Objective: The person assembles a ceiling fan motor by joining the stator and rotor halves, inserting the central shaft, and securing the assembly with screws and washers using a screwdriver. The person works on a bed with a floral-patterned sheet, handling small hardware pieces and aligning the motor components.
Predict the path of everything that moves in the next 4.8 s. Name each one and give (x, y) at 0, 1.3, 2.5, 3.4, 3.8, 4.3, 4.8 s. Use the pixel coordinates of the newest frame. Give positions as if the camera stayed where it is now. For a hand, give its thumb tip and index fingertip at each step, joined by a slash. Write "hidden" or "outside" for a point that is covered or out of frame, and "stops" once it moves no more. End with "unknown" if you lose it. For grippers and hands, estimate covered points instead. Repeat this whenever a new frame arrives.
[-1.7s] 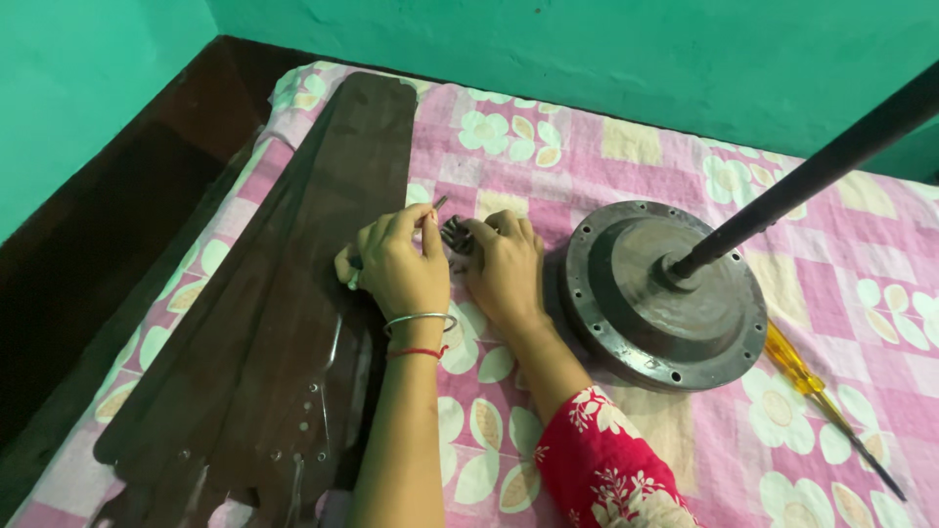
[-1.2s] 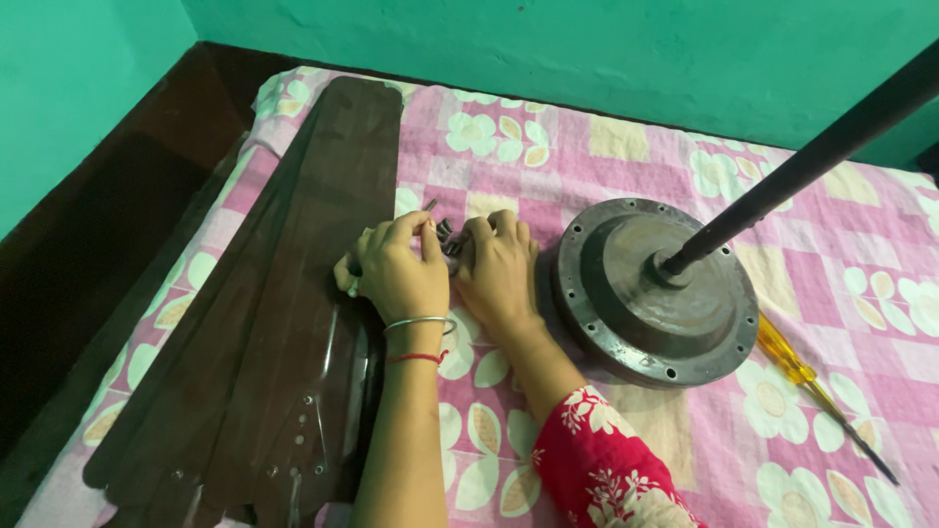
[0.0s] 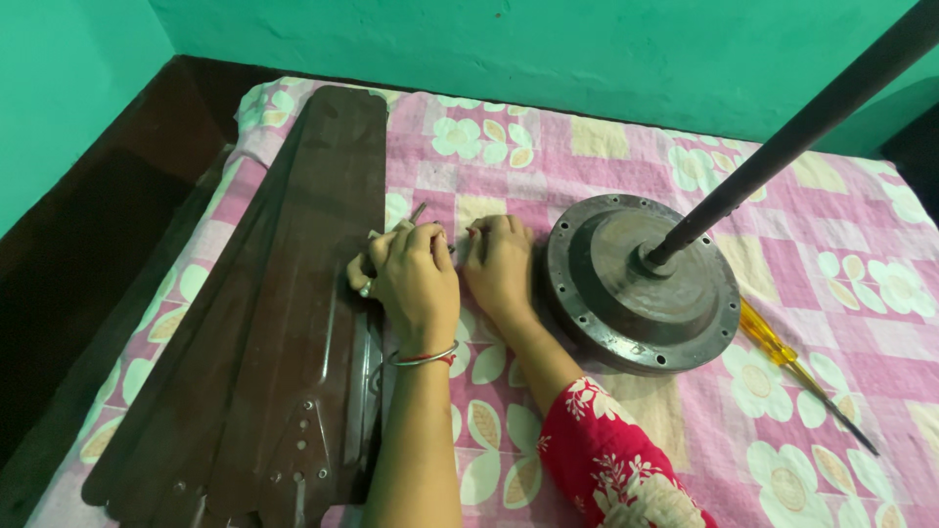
left hand: (442, 238)/(439, 234) (674, 343)/(668, 332) (636, 381)/(678, 367) stops
right hand: (473, 232)/(477, 227) (720, 328)/(717, 297) (724, 333)/(714, 315) (717, 329)/(709, 315) stops

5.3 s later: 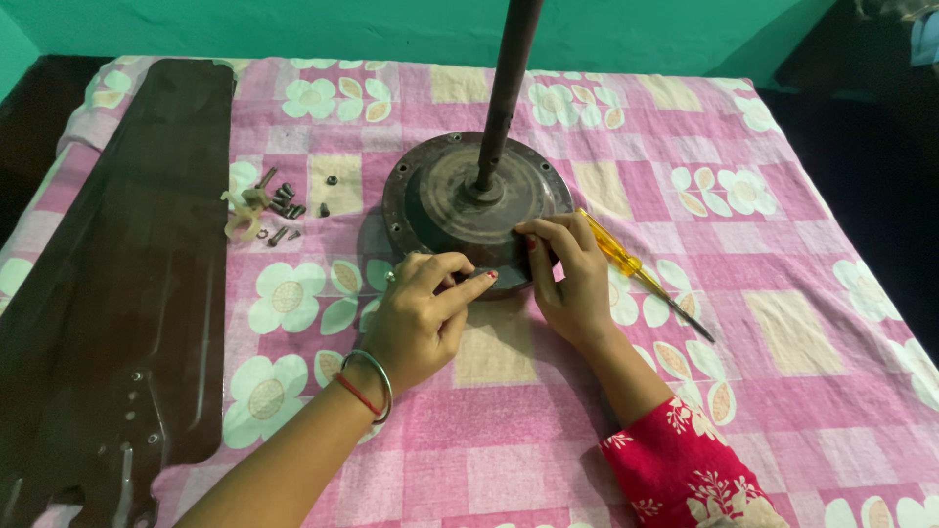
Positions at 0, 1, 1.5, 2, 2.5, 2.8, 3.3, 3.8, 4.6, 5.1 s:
yellow-handled screwdriver: (641, 273) (641, 273) (641, 273) (641, 273) (641, 273) (641, 273) (641, 273) (641, 273) (667, 312) (705, 209)
left hand: (460, 300)/(492, 280) (456, 299)/(490, 277) (454, 299)/(496, 267) (451, 301)/(500, 273) (461, 296)/(501, 274) (462, 293)/(499, 273) (452, 292)/(486, 255) (517, 276)/(536, 245) (652, 268)/(639, 255) (695, 214)/(681, 206)
right hand: (534, 240)/(524, 227) (534, 240)/(524, 226) (534, 240)/(522, 225) (535, 240)/(523, 225) (532, 239)/(521, 225) (532, 238)/(522, 224) (549, 233)/(544, 218) (563, 226)/(566, 215) (576, 228)/(578, 217) (594, 232)/(599, 209)

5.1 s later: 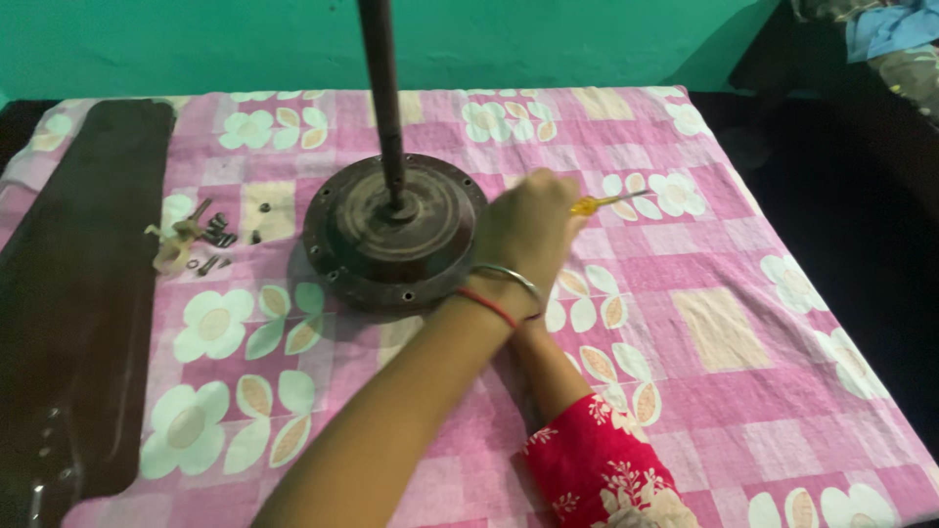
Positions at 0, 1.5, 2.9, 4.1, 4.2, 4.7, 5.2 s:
yellow-handled screwdriver: (591, 205) (172, 224) (177, 214) (317, 157) (321, 162) (322, 169) (336, 175)
left hand: (583, 211)/(571, 204) (196, 199)/(120, 157) (200, 198)/(85, 127) (352, 149)/(253, 23) (356, 152)/(259, 25) (372, 161)/(281, 45) (383, 167)/(300, 41)
right hand: (503, 233)/(509, 212) (409, 275)/(401, 256) (397, 285)/(393, 265) (396, 290)/(398, 273) stops

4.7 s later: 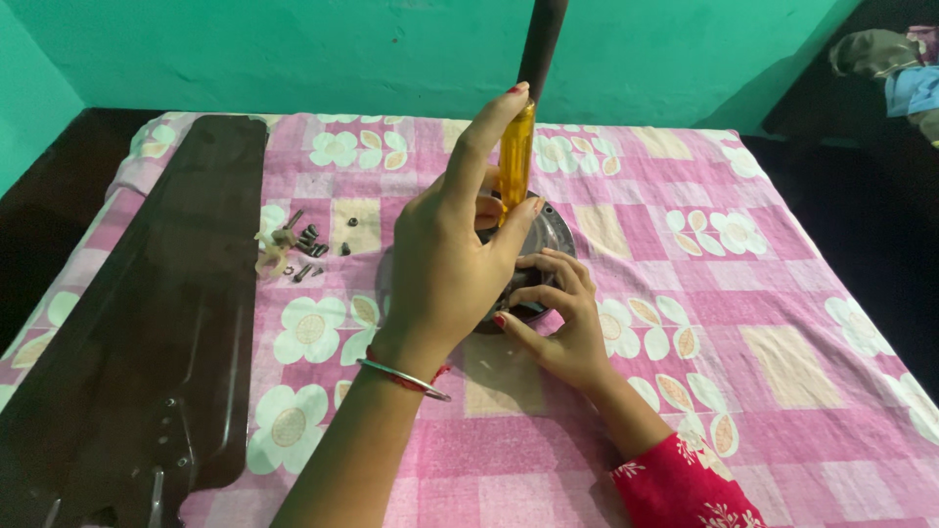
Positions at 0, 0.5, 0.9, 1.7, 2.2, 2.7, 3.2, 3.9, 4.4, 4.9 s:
yellow-handled screwdriver: (511, 208) (516, 213) (514, 214) (522, 225) (526, 219) (554, 221) (546, 197) (526, 191) stops
left hand: (544, 201)/(511, 101) (548, 206)/(519, 97) (543, 206)/(518, 96) (554, 207)/(538, 105) (553, 206)/(543, 90) (587, 194)/(597, 86) (568, 176)/(581, 81) (553, 169)/(546, 64) (552, 170)/(540, 65) (557, 180)/(550, 86)

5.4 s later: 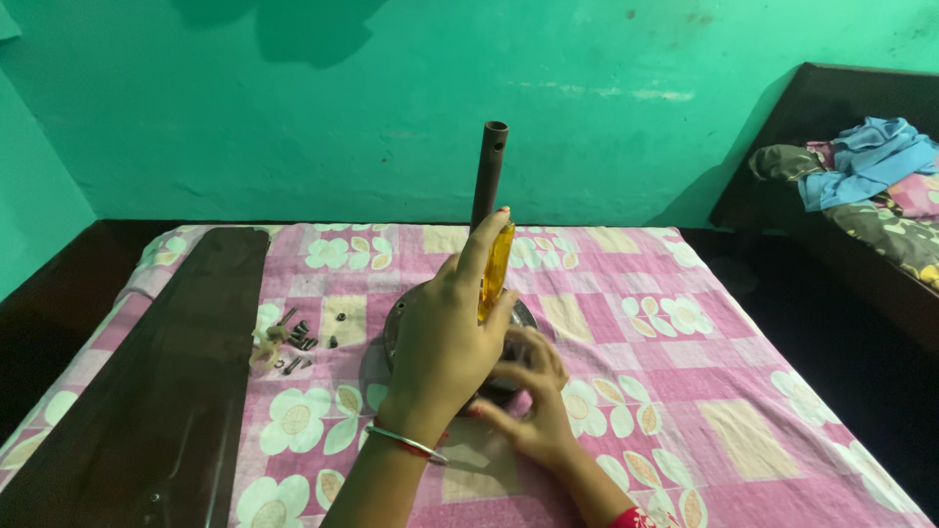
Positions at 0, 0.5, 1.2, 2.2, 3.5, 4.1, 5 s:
left hand: (513, 291)/(500, 210) (511, 295)/(493, 217) (509, 292)/(493, 222) (498, 285)/(492, 213) (508, 287)/(481, 215) (508, 279)/(503, 217) (509, 281)/(493, 223)
right hand: (481, 401)/(487, 363) (515, 365)/(515, 377) (496, 374)/(513, 372) stops

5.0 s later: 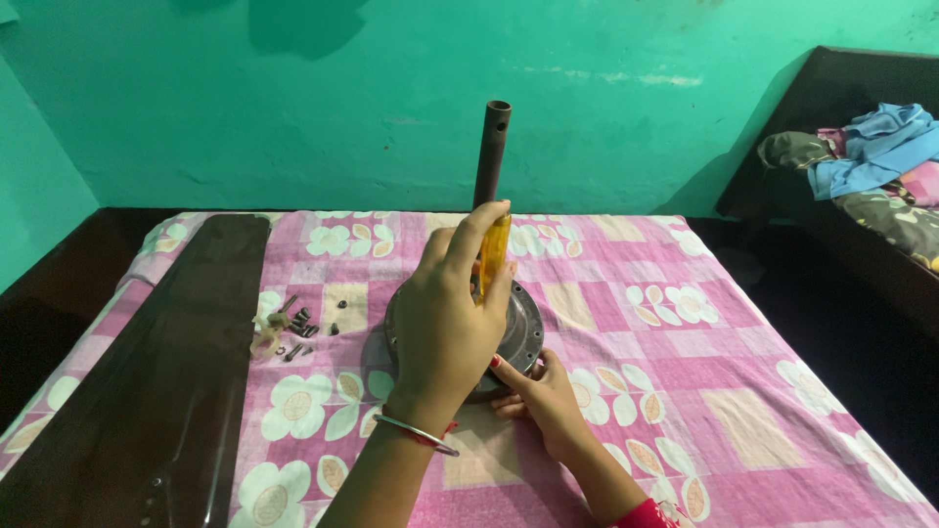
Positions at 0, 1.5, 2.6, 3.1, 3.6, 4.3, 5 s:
yellow-handled screwdriver: (487, 293) (489, 288) (494, 290) (492, 285) (493, 288) (494, 297) (392, 378)
left hand: (513, 265)/(498, 205) (509, 268)/(501, 197) (517, 278)/(513, 195) (511, 278)/(500, 198) (514, 285)/(501, 204) (515, 283)/(507, 211) (402, 398)/(423, 367)

